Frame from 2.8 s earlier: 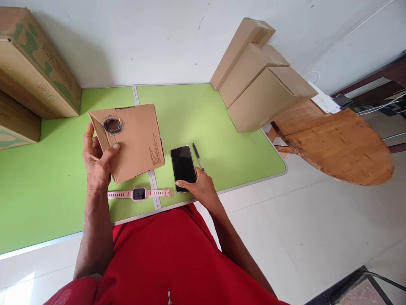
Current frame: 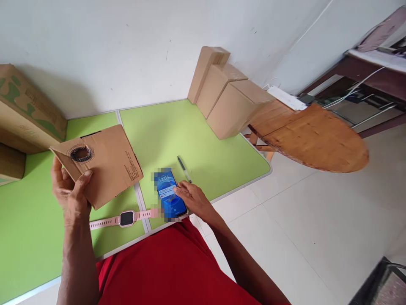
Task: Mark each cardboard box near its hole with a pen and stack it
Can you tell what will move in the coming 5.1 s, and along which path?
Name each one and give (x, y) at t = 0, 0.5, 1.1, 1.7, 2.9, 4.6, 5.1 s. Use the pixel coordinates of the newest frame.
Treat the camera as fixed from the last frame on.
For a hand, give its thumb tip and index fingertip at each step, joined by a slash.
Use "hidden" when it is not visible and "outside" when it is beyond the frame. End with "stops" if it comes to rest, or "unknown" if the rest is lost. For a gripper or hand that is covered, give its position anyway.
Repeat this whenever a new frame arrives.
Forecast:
small plain brown cardboard box with hole and white label: (101, 164) (151, 140) (265, 120) (273, 136) (258, 124) hidden (207, 136)
smartphone: (170, 194) (170, 194) (184, 198) stops
green-patterned coconut cardboard box: (30, 110) (30, 110) (30, 110) (30, 110) (30, 110) (6, 112) (51, 121)
left hand: (98, 172)/(69, 152) (145, 145)/(118, 119) (251, 139)/(233, 119) (241, 163)/(253, 145) (239, 152)/(236, 123) (55, 135)/(14, 138) (53, 144)/(59, 137)
right hand: (174, 187)/(182, 195) (172, 191)/(178, 195) (236, 147)/(249, 139) (275, 143)/(287, 138) (277, 131)/(279, 123) (43, 86)/(53, 108) (89, 105)/(77, 122)

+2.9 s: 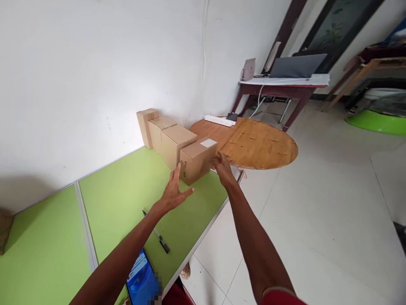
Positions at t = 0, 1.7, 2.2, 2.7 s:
small plain brown cardboard box with hole and white label: (198, 159) hidden (151, 190) (151, 190)
green-patterned coconut cardboard box: (5, 229) outside outside (59, 224)
left hand: (194, 190)/(182, 164) outside outside outside/(29, 222)
right hand: (213, 161)/(214, 153) outside (34, 197)/(22, 217) (76, 193)/(72, 206)

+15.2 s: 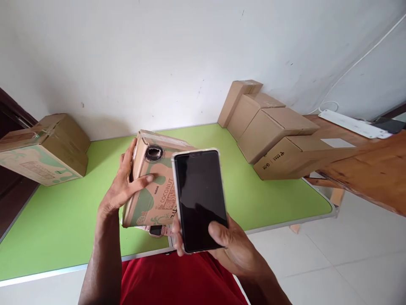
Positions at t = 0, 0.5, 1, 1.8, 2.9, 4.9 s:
smartphone: (200, 201) (160, 185) (189, 186) (191, 202) (197, 216) (197, 216)
green-patterned coconut cardboard box: hidden hidden hidden (140, 176) (224, 138) hidden
right hand: (209, 217)/(180, 218) (192, 172)/(141, 199) (220, 176)/(168, 196) (191, 195)/(196, 212) (229, 193)/(263, 159) unknown

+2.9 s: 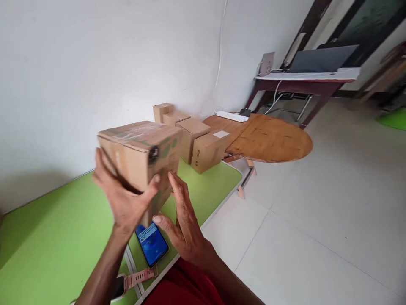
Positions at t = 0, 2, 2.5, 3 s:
left hand: (158, 179)/(98, 149) (160, 213)/(150, 190) unknown

